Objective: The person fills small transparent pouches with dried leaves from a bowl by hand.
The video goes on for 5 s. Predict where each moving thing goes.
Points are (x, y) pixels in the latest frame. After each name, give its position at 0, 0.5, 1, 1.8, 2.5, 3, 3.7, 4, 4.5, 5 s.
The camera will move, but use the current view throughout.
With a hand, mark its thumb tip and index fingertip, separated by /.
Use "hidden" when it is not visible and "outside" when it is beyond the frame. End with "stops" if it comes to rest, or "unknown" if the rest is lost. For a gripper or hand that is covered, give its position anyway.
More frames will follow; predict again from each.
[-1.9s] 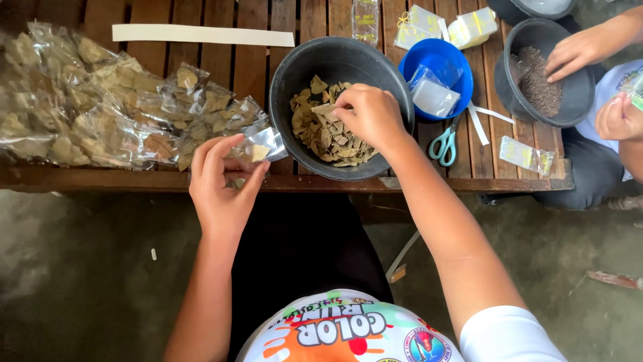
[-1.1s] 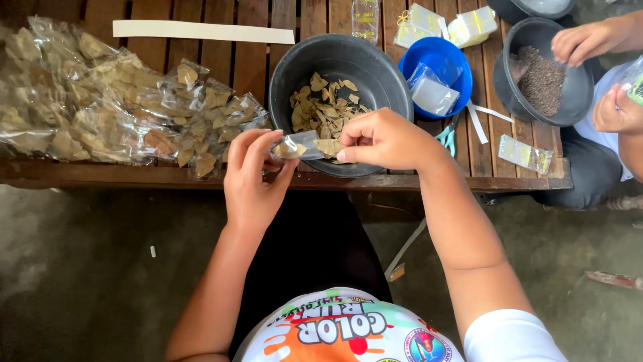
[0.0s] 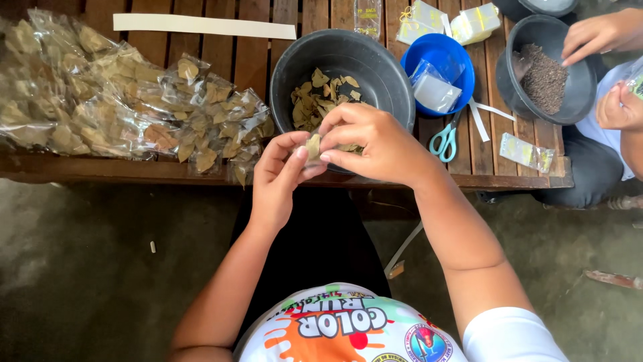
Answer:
small clear plastic pouch: (312, 154) (314, 167) (311, 170) (269, 154) (221, 114) (184, 26) (208, 69) (197, 81) (201, 57) (217, 76)
left hand: (303, 149)/(306, 136) (305, 146)/(311, 140) (300, 145)/(306, 142) (249, 143)/(257, 136) (230, 110)/(224, 110) (199, 11)/(195, 13) (223, 73)/(221, 67) (213, 90)/(214, 83) (190, 57)/(181, 43) (228, 93)/(223, 79)
right hand: (322, 155)/(322, 152) (320, 155)/(319, 153) (317, 165)/(310, 158) (335, 127)/(329, 122) (428, 84)/(427, 68) (443, 99)/(452, 78) stops

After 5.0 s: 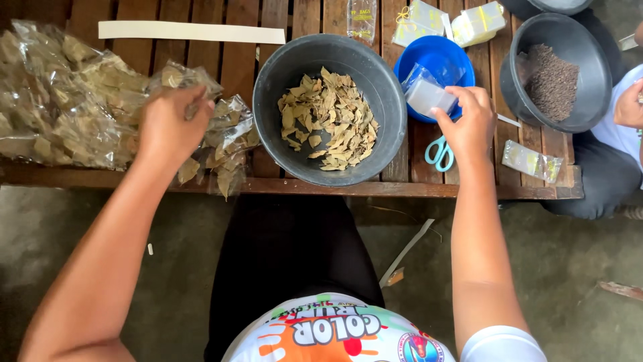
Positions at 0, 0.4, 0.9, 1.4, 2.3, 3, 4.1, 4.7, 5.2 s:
small clear plastic pouch: hidden hidden (442, 98) (425, 92) (341, 117) (336, 136) (335, 164) (316, 157) (311, 145)
left hand: (210, 108)/(206, 92) (221, 125)/(211, 114) (199, 63)/(203, 42) (207, 84)/(204, 83) (181, 85)/(185, 78) (341, 129)/(334, 124) (336, 160)/(330, 159) (310, 141)/(312, 140) (297, 132)/(303, 124)
right hand: (436, 110)/(449, 91) (432, 107)/(450, 90) (453, 91)/(456, 92) (437, 92)/(441, 92) (354, 121)/(359, 110) (337, 150)/(352, 118) (339, 164)/(348, 146) (322, 151)/(323, 143) (312, 151)/(319, 146)

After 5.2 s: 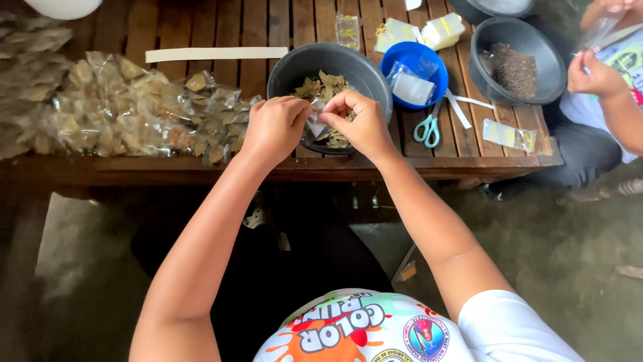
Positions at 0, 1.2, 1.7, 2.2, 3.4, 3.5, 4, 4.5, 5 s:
small clear plastic pouch: (315, 118) (332, 110) (326, 100) (333, 80) (324, 104) (320, 105) (292, 98) (282, 103) (288, 105)
left hand: (304, 110)/(308, 108) (317, 101)/(319, 99) (314, 93)/(317, 97) (333, 84)/(334, 65) (330, 124)/(334, 100) (327, 124)/(328, 101) (299, 105)/(287, 92) (286, 113)/(276, 97) (292, 117)/(281, 98)
right hand: (317, 117)/(322, 111) (331, 125)/(330, 100) (317, 126)/(312, 112) (342, 95)/(332, 94) (339, 100)/(336, 102) (338, 103)/(331, 102) (325, 130)/(316, 111) (328, 128)/(314, 117) (333, 98)/(333, 79)

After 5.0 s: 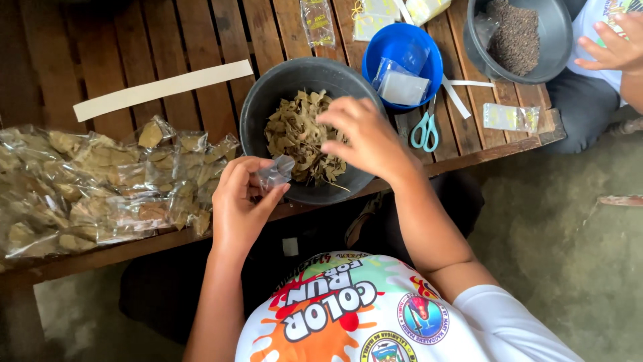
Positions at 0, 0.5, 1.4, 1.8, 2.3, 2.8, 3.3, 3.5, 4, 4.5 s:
small clear plastic pouch: (275, 173) (276, 174) (294, 167) (307, 170) (296, 170) (290, 171) (279, 168) (278, 169) (287, 171) (295, 174)
narrow dried leaf: hidden hidden (326, 151) (323, 163) (301, 162) (295, 165) (284, 164) (282, 165) (292, 167) hidden
brown dried leaf: hidden hidden hidden hidden hidden hidden hidden (320, 126) (329, 131) (305, 168)
left hand: (282, 185)/(265, 167) (283, 185)/(266, 168) (302, 179)/(286, 158) (312, 178)/(298, 159) (304, 183)/(286, 163) (298, 184)/(280, 164) (289, 184)/(268, 165) (288, 186)/(266, 167) (288, 185)/(271, 162) (297, 182)/(281, 164)
right hand: (323, 146)/(319, 122) (323, 137)/(311, 129) (332, 148)/(327, 147) (333, 157)/(317, 146) (345, 140)/(339, 132) (332, 185)/(334, 178) (318, 142)/(317, 129) (321, 134)/(320, 127) (335, 138)/(330, 127) (312, 169)/(308, 159)

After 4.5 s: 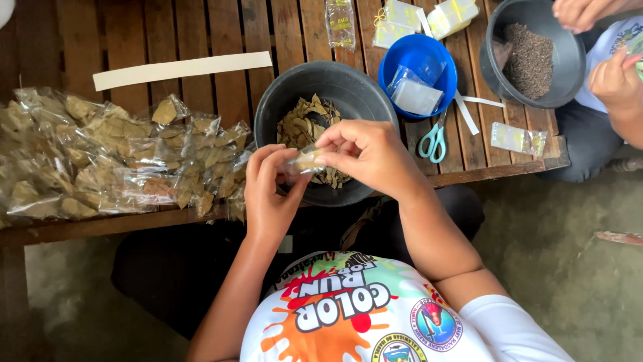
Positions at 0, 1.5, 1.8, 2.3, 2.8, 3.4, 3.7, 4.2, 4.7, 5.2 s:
small clear plastic pouch: (302, 162) (314, 163) (314, 161) (317, 160) (319, 166) (324, 172) (324, 174) (297, 173) (282, 166) (307, 171)
left hand: (303, 171)/(290, 151) (297, 165)/(309, 154) (293, 165)/(304, 146) (290, 166)/(299, 144) (295, 166)/(305, 145) (306, 173)/(309, 159) (308, 174)/(310, 160) (312, 173)/(325, 167) (306, 169)/(320, 145) (302, 166)/(306, 156)
right hand: (320, 158)/(318, 147) (324, 164)/(309, 157) (324, 169)/(316, 159) (340, 153)/(332, 149) (332, 156)/(330, 157) (341, 166)/(336, 164) (342, 172)/(340, 170) (322, 173)/(324, 168) (306, 183)/(307, 167) (322, 172)/(323, 170)

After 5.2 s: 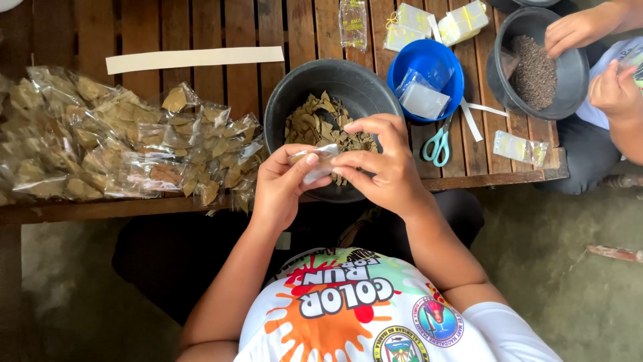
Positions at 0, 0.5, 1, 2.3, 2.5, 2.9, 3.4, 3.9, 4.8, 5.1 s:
small clear plastic pouch: (316, 163) (327, 165) (321, 159) (268, 151) (271, 152) (278, 154) (311, 164) (302, 168) (323, 172) (352, 168)
broad dried leaf: hidden hidden hidden (343, 124) (345, 123) (345, 126) (338, 155) (308, 167) hidden hidden
left hand: (312, 158)/(315, 149) (314, 158)/(318, 153) (305, 154)/(311, 149) (238, 145)/(252, 138) (242, 146)/(256, 138) (252, 146)/(264, 137) (289, 152)/(300, 147) (281, 154)/(295, 149) (327, 186)/(319, 152) (340, 171)/(341, 164)
right hand: (333, 164)/(334, 162) (314, 190)/(320, 177) (315, 183)/(313, 172) (343, 132)/(346, 121) (348, 121)/(348, 118) (348, 122)/(345, 115) (342, 146)/(340, 141) (322, 168)/(321, 157) (338, 168)/(335, 170) (352, 167)/(352, 164)

